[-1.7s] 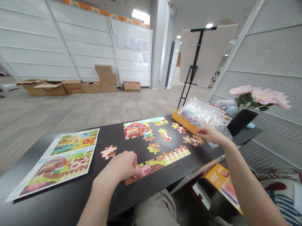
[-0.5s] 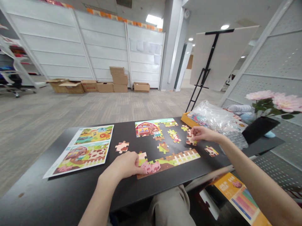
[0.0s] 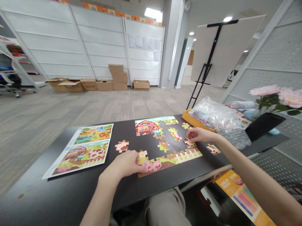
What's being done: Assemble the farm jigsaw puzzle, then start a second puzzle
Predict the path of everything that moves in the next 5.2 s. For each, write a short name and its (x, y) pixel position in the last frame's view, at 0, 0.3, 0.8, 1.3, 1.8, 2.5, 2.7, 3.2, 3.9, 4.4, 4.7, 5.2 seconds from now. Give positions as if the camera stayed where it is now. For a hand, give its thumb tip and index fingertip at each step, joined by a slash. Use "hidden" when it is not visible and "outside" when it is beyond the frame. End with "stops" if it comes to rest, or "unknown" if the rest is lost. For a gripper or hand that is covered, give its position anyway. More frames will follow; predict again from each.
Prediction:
cow-spotted puzzle piece with green edge: (213, 149) (213, 149) (213, 149) (213, 149) (213, 149) (213, 149) (213, 149) (217, 150) (185, 136) (185, 136) (184, 137) (177, 136)
left hand: (146, 169)/(136, 165) (146, 169)/(137, 166) (148, 167)/(138, 165) (148, 167)/(139, 164) (148, 166)/(139, 163) (144, 156)/(135, 161) (143, 154)/(133, 159) (142, 154)/(133, 160) (147, 163)/(136, 163) (146, 170)/(137, 164) stops
right hand: (189, 143)/(188, 139) (190, 144)/(190, 141) (191, 149)/(190, 144) (191, 152)/(189, 146) (190, 149)/(187, 142) (214, 145)/(210, 143) (219, 146)/(211, 145) (217, 152)/(210, 144) (185, 135)/(183, 131) (186, 139)/(183, 135) (185, 140)/(183, 135) (177, 139)/(174, 135)

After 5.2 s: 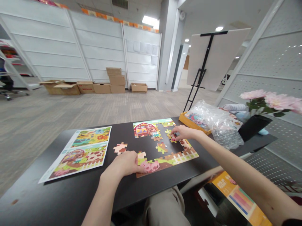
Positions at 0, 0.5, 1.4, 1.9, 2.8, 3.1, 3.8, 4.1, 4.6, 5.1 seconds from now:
cow-spotted puzzle piece with green edge: (174, 137) (180, 139) stops
small green puzzle piece: (183, 127) (183, 127) (183, 127) (183, 127) (187, 131) (189, 134) (195, 139) hidden hidden hidden
pink and brown puzzle piece: (189, 132) (189, 132) (189, 132) (188, 132) (192, 138) (195, 141) (203, 147) stops
right hand: (174, 140)/(171, 136) (181, 140)/(181, 138) (185, 127)/(184, 128) (187, 127)/(186, 129) (189, 133)/(191, 134) (193, 137)/(195, 139) (199, 140)/(201, 144) (184, 137)/(185, 138) (170, 144)/(165, 133) (170, 145)/(165, 133)

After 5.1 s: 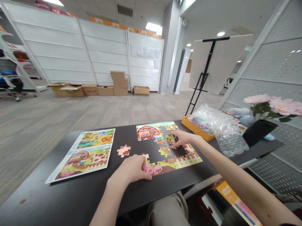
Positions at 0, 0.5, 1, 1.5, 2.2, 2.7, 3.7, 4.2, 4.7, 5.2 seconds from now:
puzzle section with pig and fence: (171, 164) (171, 164) (170, 164) (171, 164) (168, 155) (167, 152) stops
cow-spotted puzzle piece: (190, 149) (190, 149) (190, 149) (189, 150) (186, 144) (184, 141) (184, 140) (184, 139) stops
cow-spotted puzzle piece with green edge: (185, 143) (185, 143) (185, 143) (184, 143) (181, 137) (180, 136) stops
green and brown puzzle piece: (164, 151) (164, 151) (184, 132) (190, 134) hidden hidden hidden hidden hidden hidden
left hand: (149, 178)/(143, 171) (150, 179)/(143, 170) (151, 177)/(149, 165) (149, 178)/(149, 161) (149, 165)/(147, 156) (148, 159)/(143, 154) (144, 157)/(142, 147) stops
right hand: (173, 148)/(168, 137) (166, 159)/(162, 151) (185, 136)/(185, 132) (188, 137)/(187, 135) (180, 139)/(178, 134) (178, 134)/(178, 133) (180, 136)/(178, 133) (179, 136)/(178, 133) (178, 135)/(177, 130) (179, 129)/(180, 127)

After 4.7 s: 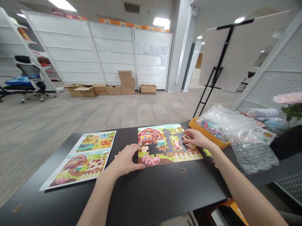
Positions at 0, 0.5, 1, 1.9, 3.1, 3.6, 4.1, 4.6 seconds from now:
right hand: (184, 140)/(183, 134) (186, 133)/(187, 130) (186, 134)/(187, 132) (187, 133)/(187, 131) (175, 145)/(175, 143) (171, 139)/(178, 138) (171, 139)/(175, 135) (172, 140)/(174, 135)

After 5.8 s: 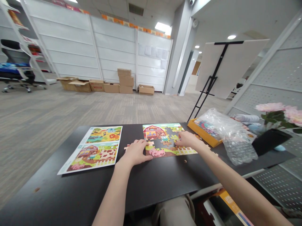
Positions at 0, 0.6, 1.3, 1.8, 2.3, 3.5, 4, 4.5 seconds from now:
long green and pink puzzle piece: (176, 139) (188, 139) (207, 145) stops
right hand: (177, 144)/(179, 139) (192, 143)/(195, 140) (196, 137)/(197, 139) (187, 132)/(189, 136) (186, 133)/(189, 135) (185, 131)/(187, 132) stops

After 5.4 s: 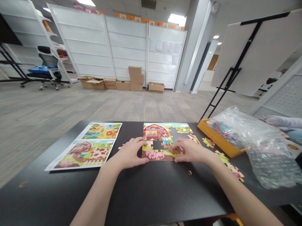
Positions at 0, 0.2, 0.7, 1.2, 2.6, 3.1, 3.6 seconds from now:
left hand: (147, 159)/(148, 145) (147, 159)/(148, 145) (147, 159)/(148, 145) (148, 158)/(148, 144) (149, 158)/(148, 145) (150, 158)/(148, 144) (164, 153)/(161, 143)
right hand: (175, 161)/(173, 152) (175, 161)/(174, 152) (175, 160)/(174, 152) (176, 158)/(172, 150) (175, 158)/(167, 153) stops

